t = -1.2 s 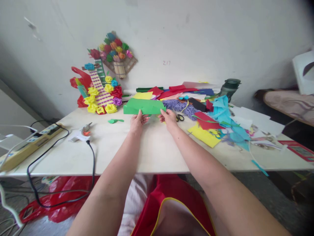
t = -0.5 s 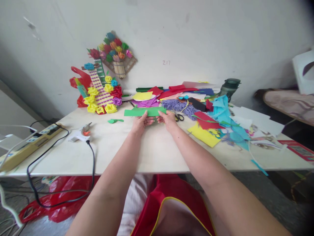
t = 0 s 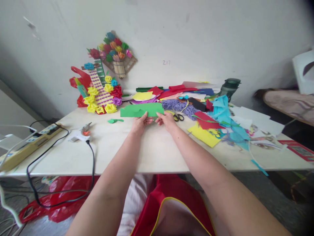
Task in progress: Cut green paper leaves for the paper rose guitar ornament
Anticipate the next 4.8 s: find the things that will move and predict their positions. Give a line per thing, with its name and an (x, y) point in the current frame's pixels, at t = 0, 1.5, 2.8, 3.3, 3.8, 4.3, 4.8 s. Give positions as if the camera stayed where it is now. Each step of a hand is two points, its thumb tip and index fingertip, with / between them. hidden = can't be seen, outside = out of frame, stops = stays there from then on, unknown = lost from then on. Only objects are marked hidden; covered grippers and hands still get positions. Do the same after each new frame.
green paper sheet: (142, 110) (144, 113) (144, 110) (142, 112) (141, 110) (145, 106) (149, 105)
left hand: (148, 112)/(150, 116) (151, 115)/(153, 119) (152, 115)/(153, 118) (152, 114)/(153, 119) (150, 114)/(148, 114) (143, 110)/(144, 112) (130, 113)/(133, 111)
right hand: (156, 112)/(158, 115) (156, 113)/(157, 114) (154, 113)/(157, 115) (158, 111)/(159, 105) (162, 107)/(160, 114) (154, 112)/(157, 118) (159, 112)/(160, 114)

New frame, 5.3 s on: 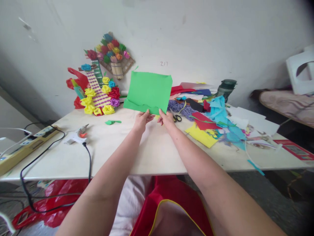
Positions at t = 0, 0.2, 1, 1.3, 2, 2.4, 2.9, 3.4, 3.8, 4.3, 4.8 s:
green paper sheet: (149, 92) (154, 92) (145, 98) (143, 98) (140, 105) (137, 104) (138, 104) (157, 103) (160, 109) stops
black-handled scissors: (176, 117) (176, 117) (173, 118) (174, 116) (169, 116) (165, 121) (165, 121) (172, 122) stops
left hand: (149, 108)/(149, 112) (158, 109)/(157, 113) (150, 112)/(149, 114) (149, 111)/(148, 112) (143, 112)/(142, 110) (141, 111)/(141, 110) (144, 111)/(144, 110) (156, 114)/(157, 114) (153, 115)/(152, 119) (153, 118)/(152, 119) (155, 118)/(154, 119)
right hand: (159, 108)/(160, 115) (162, 106)/(159, 114) (175, 118)/(176, 117) (177, 118)/(177, 116) (164, 112)/(167, 114) (160, 120)/(167, 122) (169, 121)/(170, 118) (158, 117)/(159, 119) (157, 120)/(157, 121) (155, 121)/(156, 123) (154, 122)/(157, 122)

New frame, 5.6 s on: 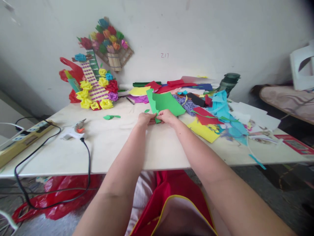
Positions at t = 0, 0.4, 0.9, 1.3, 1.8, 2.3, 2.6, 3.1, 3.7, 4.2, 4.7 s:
green paper sheet: (165, 104) (166, 104) (165, 103) (155, 95) (149, 91) (149, 91) (150, 93) (150, 92) (152, 95) stops
left hand: (159, 114)/(155, 115) (160, 115)/(155, 115) (158, 114)/(154, 114) (152, 109)/(150, 111) (152, 106)/(149, 109) (154, 106)/(151, 110) (154, 107)/(152, 111) (154, 106)/(151, 111) (154, 106)/(153, 111) (151, 106)/(151, 108) (151, 107)/(150, 108)
right hand: (156, 118)/(159, 118) (156, 119)/(159, 118) (156, 117)/(156, 113) (156, 109)/(158, 115) (150, 109)/(152, 115) (154, 109)/(156, 113) (155, 109)/(157, 112) (158, 104)/(155, 111) (155, 107)/(157, 111) stops

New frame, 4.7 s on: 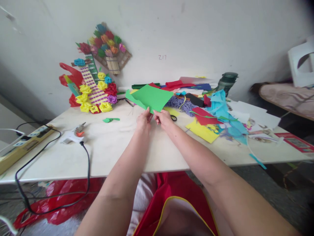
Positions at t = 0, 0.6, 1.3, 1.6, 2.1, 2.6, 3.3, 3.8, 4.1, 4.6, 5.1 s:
green paper sheet: (150, 98) (150, 100) (150, 101) (149, 98) (149, 99) (147, 97) (147, 103) (146, 106) (145, 107) (145, 106) (148, 103)
left hand: (149, 108)/(148, 110) (148, 107)/(147, 108) (145, 107)/(145, 108) (145, 107)/(145, 109) (144, 107)/(144, 109) (144, 107)/(143, 109) (142, 108)/(143, 110) (138, 110)/(138, 112) (134, 111)/(137, 114) (135, 111)/(138, 113) (141, 108)/(143, 111)
right hand: (152, 110)/(156, 114) (152, 109)/(157, 114) (152, 110)/(158, 113) (152, 110)/(158, 114) (152, 109)/(158, 113) (152, 110)/(157, 114) (153, 110)/(159, 114) (151, 111)/(157, 115) (148, 113)/(154, 117) (147, 115)/(151, 118) (154, 112)/(157, 114)

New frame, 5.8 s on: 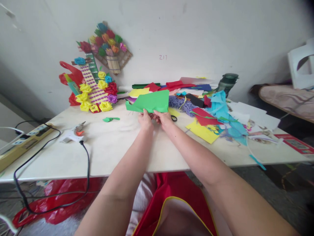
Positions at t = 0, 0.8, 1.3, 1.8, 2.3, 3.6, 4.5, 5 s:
green paper sheet: (150, 102) (152, 102) (154, 103) (154, 103) (155, 103) (161, 105) stops
left hand: (145, 108)/(147, 112) (148, 108)/(149, 113) (149, 106)/(152, 113) (149, 107)/(150, 112) (149, 106)/(149, 111) (147, 105)/(140, 107) (147, 105)/(146, 110) (147, 105)/(145, 110)

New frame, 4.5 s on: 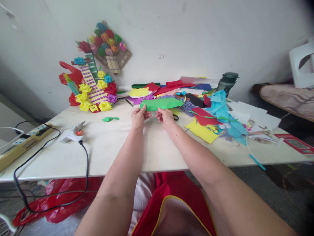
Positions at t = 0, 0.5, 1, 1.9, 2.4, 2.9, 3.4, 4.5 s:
left hand: (146, 104)/(145, 109) (146, 105)/(144, 110) (148, 107)/(144, 110) (150, 106)/(145, 107) (156, 108)/(156, 112) (155, 108)/(154, 112) (146, 108)/(148, 112) (150, 106)/(151, 112)

